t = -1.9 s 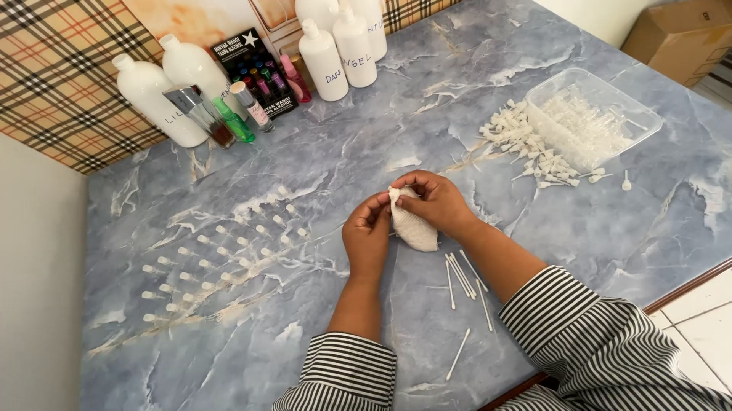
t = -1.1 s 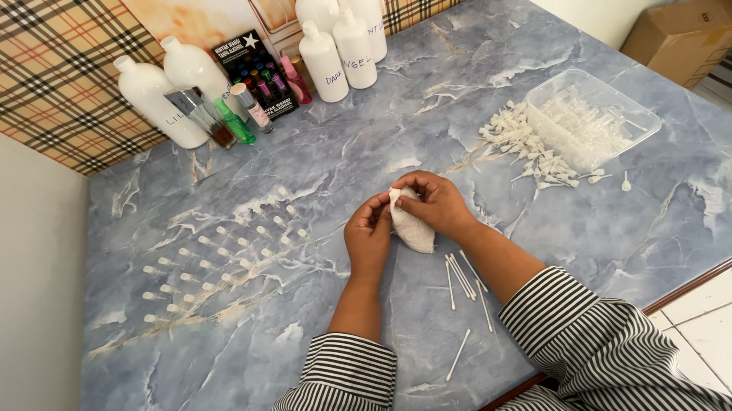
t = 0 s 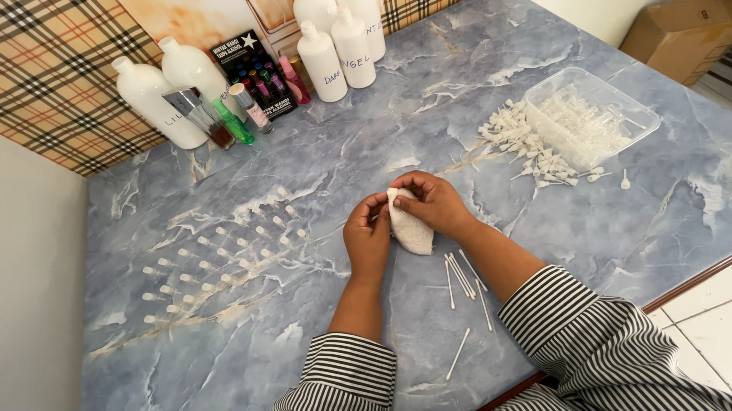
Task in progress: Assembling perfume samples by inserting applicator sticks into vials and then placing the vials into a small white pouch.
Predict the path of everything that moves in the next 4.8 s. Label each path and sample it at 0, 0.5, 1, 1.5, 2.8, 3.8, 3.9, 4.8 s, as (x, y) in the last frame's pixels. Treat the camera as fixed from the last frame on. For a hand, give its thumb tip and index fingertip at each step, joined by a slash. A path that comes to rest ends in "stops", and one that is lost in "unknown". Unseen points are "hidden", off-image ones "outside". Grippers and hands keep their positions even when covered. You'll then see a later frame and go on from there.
small white cloth pouch: (412, 227) (410, 225) (414, 231) (426, 248) (434, 258) stops
white cotton swab: hidden (394, 238) (394, 238) (394, 238) hidden (398, 187) (398, 188) (399, 195)
left hand: (388, 204)/(386, 195) (375, 200)/(373, 193) (388, 202)/(382, 191) (373, 201)/(367, 190) (376, 202)/(373, 189) (387, 203)/(382, 191) (387, 203)/(382, 191) (397, 206)/(390, 191)
right hand: (393, 203)/(393, 185) (396, 200)/(394, 182) (395, 205)/(395, 189) (400, 222)/(392, 208) (399, 251)/(394, 250) (416, 181)/(412, 181) (416, 182)/(412, 182) (400, 199)/(396, 194)

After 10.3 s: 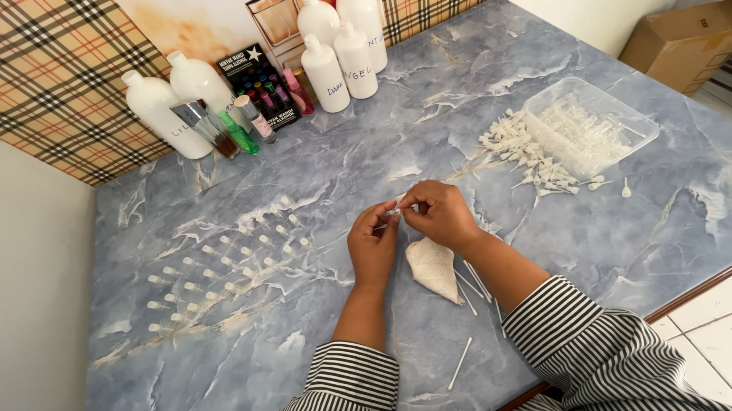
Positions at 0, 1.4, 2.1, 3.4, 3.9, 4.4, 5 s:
white cotton swab: (407, 208) (406, 211) (407, 208) (405, 210) (404, 206) (406, 242) hidden
right hand: (406, 208)/(402, 206) (406, 210)/(400, 212) (408, 207)/(402, 208) (408, 211)/(401, 210) (414, 202)/(409, 198) (407, 235)/(400, 216) (400, 219)/(397, 212)

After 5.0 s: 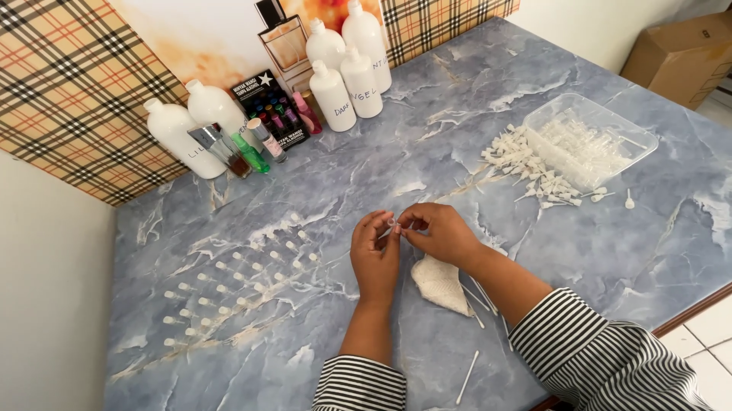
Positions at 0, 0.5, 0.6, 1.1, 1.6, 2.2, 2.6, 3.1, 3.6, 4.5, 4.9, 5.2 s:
small clear vial: (391, 225) (390, 230) (389, 230) (390, 232) (390, 231) (389, 230) (389, 229) (389, 228) (389, 227) (400, 221) (425, 207) (441, 198)
left hand: (396, 226)/(389, 215) (392, 236)/(389, 222) (391, 238)/(389, 222) (393, 239)/(390, 224) (394, 240)/(391, 223) (393, 240)/(390, 222) (393, 241)/(388, 221) (394, 240)/(385, 218) (395, 241)/(383, 217) (394, 241)/(398, 233) (429, 256)/(423, 273) (431, 259)/(425, 273)
right hand: (404, 232)/(400, 226) (403, 241)/(392, 226) (403, 243)/(393, 228) (402, 245)/(394, 228) (403, 246)/(396, 229) (403, 246)/(396, 229) (404, 246)/(396, 228) (404, 246)/(397, 225) (403, 247)/(397, 227) (410, 217)/(408, 215) (413, 236)/(426, 246) (414, 238)/(426, 247)

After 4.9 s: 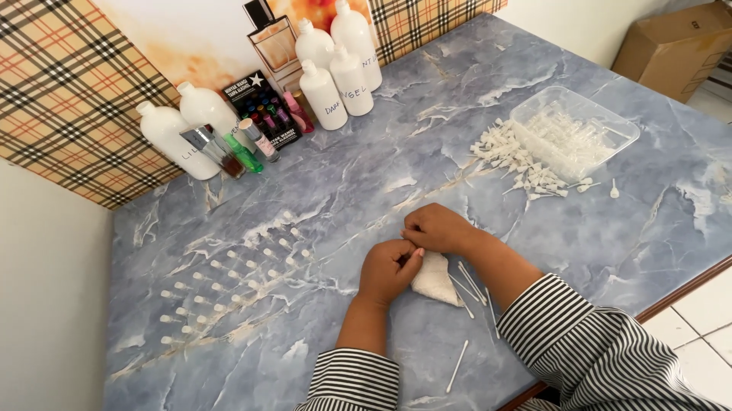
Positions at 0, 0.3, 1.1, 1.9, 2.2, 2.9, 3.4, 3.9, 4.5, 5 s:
small white cloth pouch: (435, 279) (435, 279) (435, 279) (435, 279) (435, 279) (435, 279) (431, 269) (434, 242) (423, 266) (424, 268)
small clear vial: (414, 201) (430, 192) (476, 165) (476, 163) (476, 162) (422, 213) (394, 262) (396, 264) (392, 271) (388, 269)
left hand: (418, 249)/(413, 265) (420, 251)/(415, 266) (462, 200)/(459, 177) (480, 158)/(479, 154) (471, 162)/(473, 156) (422, 225)/(421, 214) (391, 271)/(389, 260) (394, 271)/(392, 263) (394, 272)/(395, 262) (388, 271)/(387, 260)
right hand: (403, 230)/(417, 239) (405, 232)/(417, 240) (500, 153)/(499, 147) (481, 165)/(478, 155) (480, 171)/(477, 158) (434, 203)/(428, 199) (430, 285)/(422, 254) (431, 246)/(429, 230) (418, 266)/(408, 252) (419, 267)/(409, 255)

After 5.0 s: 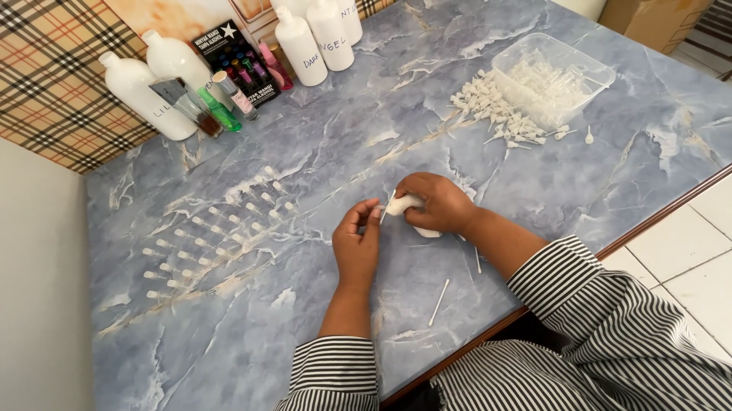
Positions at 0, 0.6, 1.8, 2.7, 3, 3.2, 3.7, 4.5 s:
small white cloth pouch: (412, 210) (405, 243) stops
small clear vial: (376, 210) (355, 211) (364, 205) (365, 207) (359, 204) (360, 203) (360, 175) (362, 177)
left hand: (377, 211)/(376, 202) (351, 209)/(355, 195) (372, 209)/(371, 197) (370, 210)/(368, 197) (366, 205)/(360, 193) (367, 205)/(359, 192) (356, 185)/(344, 167) (370, 188)/(363, 177)
right hand: (407, 209)/(397, 198) (399, 204)/(393, 197) (388, 187)/(387, 194) (391, 187)/(391, 195) (406, 193)/(404, 194) (393, 199)/(381, 187) (375, 170)/(370, 160) (367, 173)/(359, 167)

